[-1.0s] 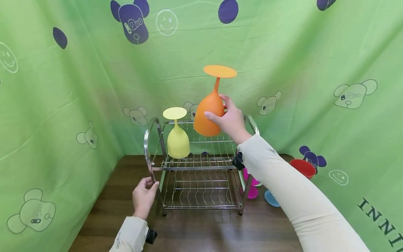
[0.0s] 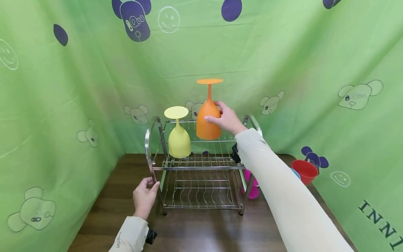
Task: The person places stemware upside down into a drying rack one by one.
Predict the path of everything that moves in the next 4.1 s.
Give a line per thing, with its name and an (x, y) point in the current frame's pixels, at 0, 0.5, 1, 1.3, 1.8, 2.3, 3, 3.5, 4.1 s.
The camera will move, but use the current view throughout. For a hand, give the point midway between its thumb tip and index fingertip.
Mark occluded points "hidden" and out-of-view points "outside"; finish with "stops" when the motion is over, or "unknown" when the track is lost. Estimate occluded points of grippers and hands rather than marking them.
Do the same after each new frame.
orange plastic goblet: (208, 114) (208, 122) (207, 126) (206, 127) (206, 130) (208, 133) stops
right hand: (220, 110) (218, 118) (217, 124) (214, 125) (214, 127) (218, 131) (224, 129) (231, 142) (266, 153)

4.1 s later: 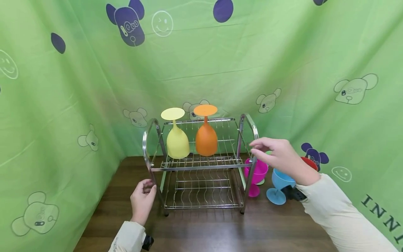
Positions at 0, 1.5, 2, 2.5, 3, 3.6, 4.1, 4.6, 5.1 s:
red plastic goblet: (310, 165) (310, 165) (310, 165) (310, 165) (305, 170) (304, 166) (306, 167) (309, 173) (307, 172)
left hand: (164, 184) (201, 190) (207, 191) (204, 192) (202, 192) (202, 191) (203, 191) (205, 194) (206, 193)
right hand: (261, 151) (327, 168) (331, 170) (321, 172) (320, 170) (319, 165) (314, 174) (323, 174) (317, 173)

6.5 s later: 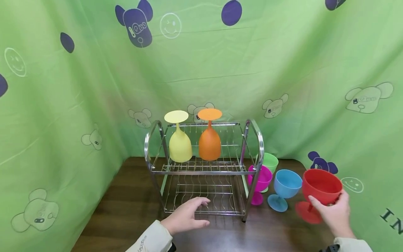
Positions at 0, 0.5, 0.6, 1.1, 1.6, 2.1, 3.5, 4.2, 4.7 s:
red plastic goblet: (319, 193) (299, 196) (294, 198) (266, 207) (245, 210) (231, 212) (233, 200) (237, 199) (233, 198)
left hand: (220, 213) (218, 207) (218, 206) (222, 205) (232, 205) (239, 212) (226, 211) (228, 212) (226, 205)
right hand: (334, 191) (312, 195) (307, 197) (278, 207) (257, 212) (244, 214) (261, 209) (253, 196) (248, 196)

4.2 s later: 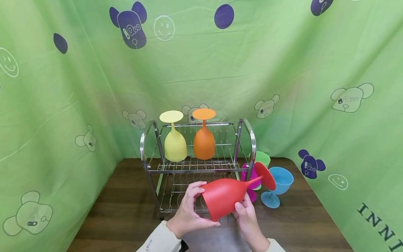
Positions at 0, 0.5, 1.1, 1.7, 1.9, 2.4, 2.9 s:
red plastic goblet: (231, 195) (227, 195) (228, 196) (235, 165) (234, 144) (234, 128) (229, 121)
left hand: (223, 208) (221, 201) (224, 203) (207, 187) (196, 180) (172, 167) (146, 165)
right hand: (246, 192) (242, 191) (241, 192) (248, 162) (249, 142) (248, 123) (244, 112)

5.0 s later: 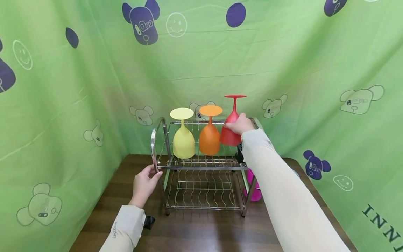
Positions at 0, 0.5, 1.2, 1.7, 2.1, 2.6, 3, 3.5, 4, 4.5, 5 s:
red plastic goblet: (232, 125) (230, 131) (231, 133) stops
blue plastic goblet: (297, 174) (297, 174) (297, 174) (297, 174) (297, 174) (297, 174) (297, 174) (297, 174) (297, 174) (297, 174) (285, 182)
left hand: (170, 170) (171, 171) (171, 170) (171, 171) (170, 170) (168, 171) (174, 179) (206, 193) (235, 204) (252, 213) (257, 211)
right hand: (243, 122) (240, 129) (242, 132) (241, 134) (243, 138) (242, 134) (254, 152) (286, 164) (315, 183) (306, 188) (295, 183)

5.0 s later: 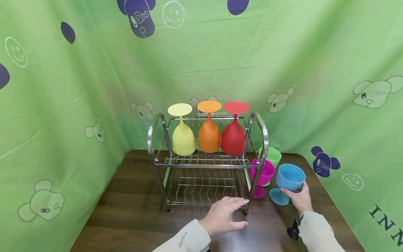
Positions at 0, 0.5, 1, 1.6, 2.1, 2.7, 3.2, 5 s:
blue plastic goblet: (288, 182) (296, 183) (293, 188) (305, 199) (290, 211) (260, 213) (253, 216) (237, 207)
left hand: (258, 211) (258, 207) (261, 206) (264, 204) (263, 202) (261, 199) (263, 206) (230, 215)
right hand: (300, 182) (299, 180) (304, 186) (313, 192) (304, 201) (280, 212) (261, 213) (255, 211)

